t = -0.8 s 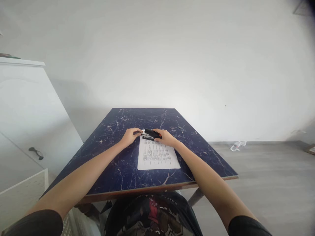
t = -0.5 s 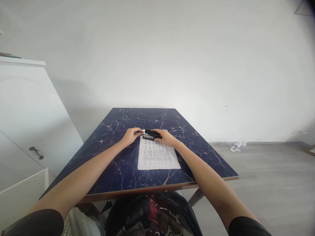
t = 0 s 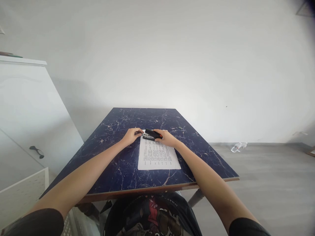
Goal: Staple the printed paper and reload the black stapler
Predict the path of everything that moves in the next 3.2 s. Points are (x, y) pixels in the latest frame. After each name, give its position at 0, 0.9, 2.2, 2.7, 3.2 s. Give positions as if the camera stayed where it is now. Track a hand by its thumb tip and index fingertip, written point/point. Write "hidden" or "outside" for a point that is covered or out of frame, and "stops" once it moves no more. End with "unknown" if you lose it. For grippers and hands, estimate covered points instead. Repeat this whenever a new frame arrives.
black stapler: (153, 134) (153, 135) (159, 137) (189, 140) (186, 138)
printed paper: (158, 153) (158, 153) (163, 153) (195, 156) (191, 154)
right hand: (155, 139)/(152, 131) (158, 142)/(156, 132) (161, 143)/(160, 138) (189, 145)/(187, 138) (190, 131)/(188, 127)

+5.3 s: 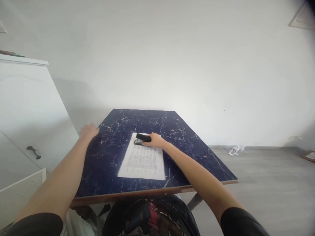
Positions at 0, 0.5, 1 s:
black stapler: (143, 139) (111, 144) (112, 144)
printed paper: (144, 157) (109, 166) (109, 165)
right hand: (143, 145)/(145, 143) (112, 148)/(113, 143) (175, 128)/(176, 127)

